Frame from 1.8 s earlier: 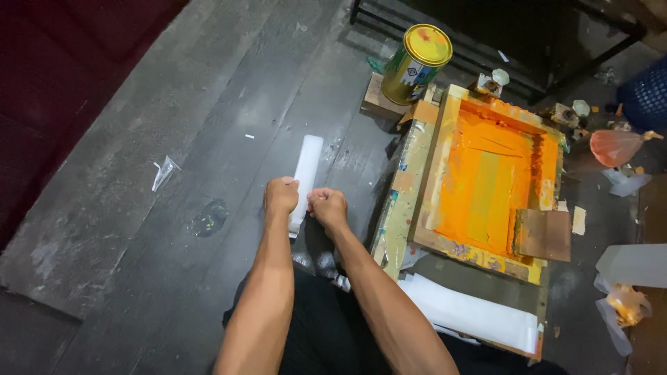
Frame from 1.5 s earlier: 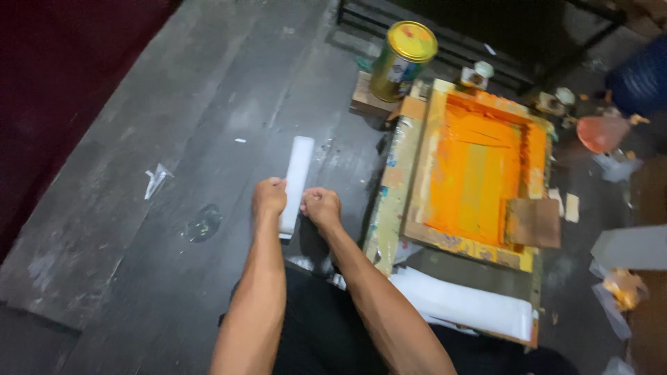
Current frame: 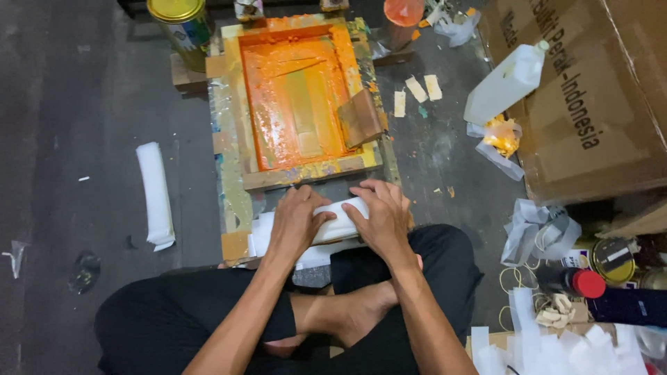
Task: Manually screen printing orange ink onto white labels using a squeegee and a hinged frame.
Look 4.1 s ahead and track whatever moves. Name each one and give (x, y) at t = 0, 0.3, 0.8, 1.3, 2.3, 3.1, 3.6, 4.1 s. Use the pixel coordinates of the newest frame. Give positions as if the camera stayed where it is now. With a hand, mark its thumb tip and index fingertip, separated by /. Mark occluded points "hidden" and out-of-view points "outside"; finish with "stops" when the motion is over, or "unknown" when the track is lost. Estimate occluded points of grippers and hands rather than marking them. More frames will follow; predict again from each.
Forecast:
translucent white label strip: (331, 219) (334, 219) (337, 201) (325, 185) (344, 152) (316, 138) (303, 135) (304, 134)
hinged wooden screen frame with orange ink: (300, 102) (300, 102) (300, 102) (300, 102) (289, 65) (286, 51) stops
left hand: (333, 216)/(329, 207) (335, 214)/(330, 210) (309, 209)/(308, 198) (263, 177)/(268, 173) (241, 126)/(200, 113) (222, 93)/(194, 87) (218, 89)/(191, 82) (219, 88)/(193, 83)
right hand: (345, 206)/(350, 192) (343, 207)/(348, 197) (391, 185)/(399, 164) (385, 186)/(390, 166) (368, 175)/(375, 169) (313, 188)/(319, 171) (306, 191)/(305, 173) (315, 193)/(310, 174)

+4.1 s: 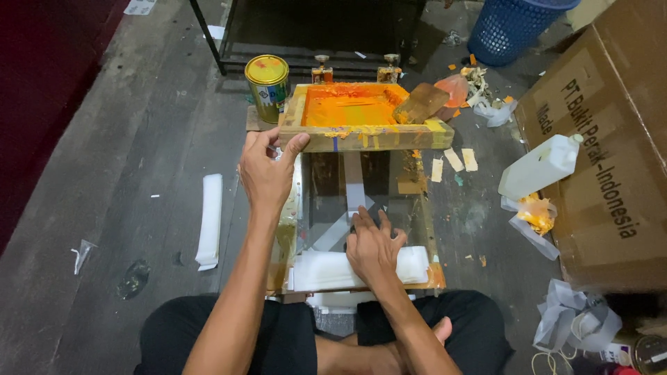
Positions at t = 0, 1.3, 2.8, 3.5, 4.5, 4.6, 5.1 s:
hinged wooden screen frame with orange ink: (357, 111) (356, 115) (356, 153) (349, 148) stops
brown wooden squeegee: (421, 104) (421, 104) (385, 134) (347, 145) (350, 131) (349, 119) (350, 167)
left hand: (306, 134)/(285, 129) (306, 142)/(283, 137) (330, 144)/(317, 123) (323, 163)/(333, 153) (326, 142)/(333, 141) (325, 131)/(332, 132) (330, 187)/(333, 181)
right hand: (356, 234)/(354, 217) (356, 239)/(346, 221) (384, 152)/(388, 144) (357, 160)/(357, 152) (366, 146)/(358, 140) (365, 134)/(358, 129) (362, 186)/(367, 182)

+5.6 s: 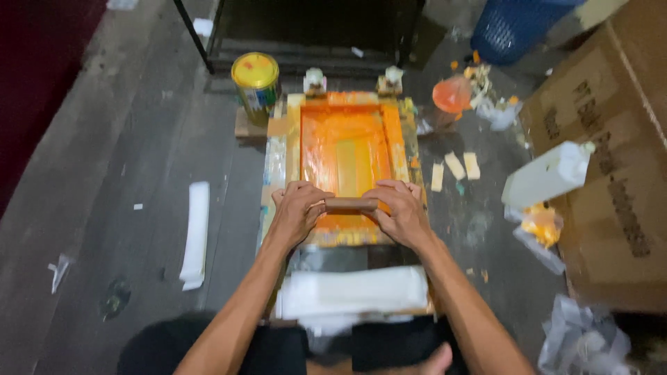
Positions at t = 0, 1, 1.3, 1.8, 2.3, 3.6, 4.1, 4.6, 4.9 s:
brown wooden squeegee: (350, 205) (349, 198) (351, 208) (342, 135) (344, 174) (344, 167) (348, 198) (343, 146) (342, 156)
left hand: (327, 206)/(334, 198) (326, 207)/(327, 205) (327, 216)/(327, 216) (315, 140)/(322, 137) (316, 180)/(319, 180) (317, 174)/(324, 171) (324, 210)/(320, 203) (319, 148)/(325, 147) (316, 164)/(319, 158)
right hand: (368, 207)/(363, 201) (360, 204)/(368, 201) (363, 215)/(371, 211) (360, 139)/(354, 133) (355, 182)/(362, 172) (361, 172)/(366, 172) (364, 205)/(375, 203) (367, 152)/(361, 146) (364, 160)/(363, 159)

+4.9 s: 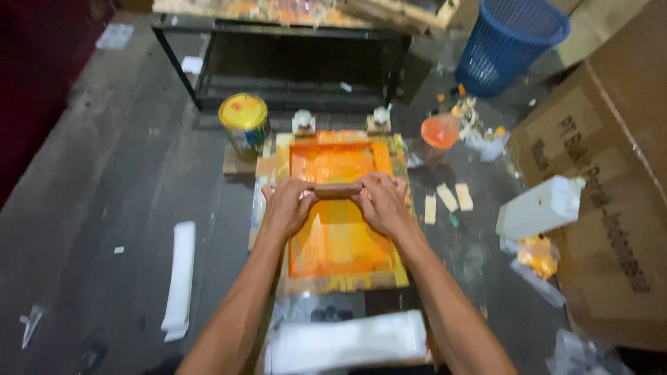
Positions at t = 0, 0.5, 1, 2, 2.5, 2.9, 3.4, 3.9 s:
brown wooden squeegee: (337, 191) (341, 235) (337, 191) (343, 247) (335, 185) (338, 193) (344, 253) (339, 198)
left hand: (311, 198)/(314, 192) (315, 244)/(316, 241) (312, 194)/(319, 186) (314, 254)/(316, 249) (310, 189)/(318, 179) (311, 196)/(318, 193) (312, 256)/(318, 254) (312, 203)/(316, 199)
right hand: (358, 194)/(357, 194) (363, 238)/(365, 237) (363, 195)/(354, 182) (365, 248)/(365, 246) (362, 189)/(353, 177) (362, 198)/(356, 190) (368, 255)/(365, 251) (366, 202)/(361, 195)

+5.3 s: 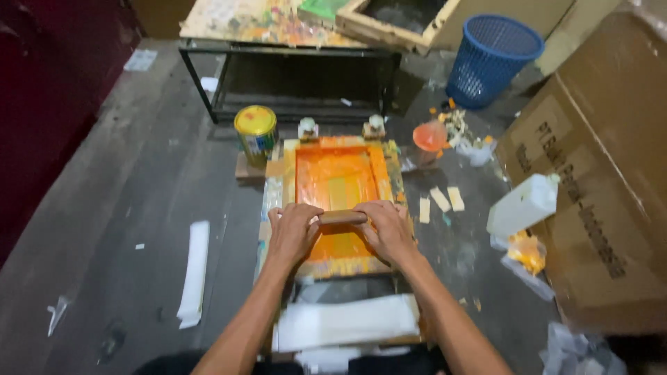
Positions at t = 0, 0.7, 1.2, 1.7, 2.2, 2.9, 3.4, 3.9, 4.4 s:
brown wooden squeegee: (343, 218) (341, 215) (370, 237) (396, 227) stops
left hand: (317, 224)/(323, 219) (312, 220)/(318, 221) (320, 246)/(306, 230) (312, 236)/(291, 218) (401, 256)/(384, 222) (444, 257)/(448, 225) (290, 222)/(277, 208) (304, 252)/(284, 235) (296, 276)/(272, 245)
right hand: (358, 223)/(354, 213) (356, 219)/(353, 210) (376, 247)/(383, 242) (393, 237)/(405, 240) (450, 243)/(449, 229) (463, 235)/(454, 211) (401, 239)/(433, 219) (401, 246)/(425, 232) (418, 282)/(422, 271)

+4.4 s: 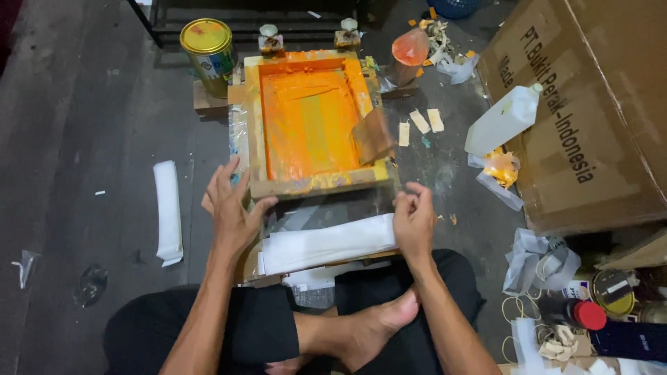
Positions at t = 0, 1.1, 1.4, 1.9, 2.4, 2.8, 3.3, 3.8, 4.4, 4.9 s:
translucent white label strip: hidden (321, 176) (363, 215) (308, 187) (160, 181) (175, 189) (189, 205) (180, 205) (166, 209) (166, 209)
hinged wooden screen frame with orange ink: (315, 123) (313, 96) (316, 111) (311, 129) (315, 125) stops
left hand: (280, 198)/(251, 169) (261, 133)/(238, 117) (276, 174)/(253, 153) (278, 213)/(257, 193) (175, 180)/(188, 183) (185, 206)/(182, 202) (181, 204)/(183, 203) (178, 206)/(185, 206) (170, 194)/(173, 192) (284, 246)/(274, 227)
right hand: (403, 196)/(406, 186) (342, 212)/(335, 208) (412, 211)/(406, 205) (364, 172)/(362, 166) (170, 210)/(168, 206) (181, 193)/(185, 190) (198, 207)/(198, 202) (191, 207)/(192, 199) (198, 192)/(199, 180) (366, 226)/(368, 211)

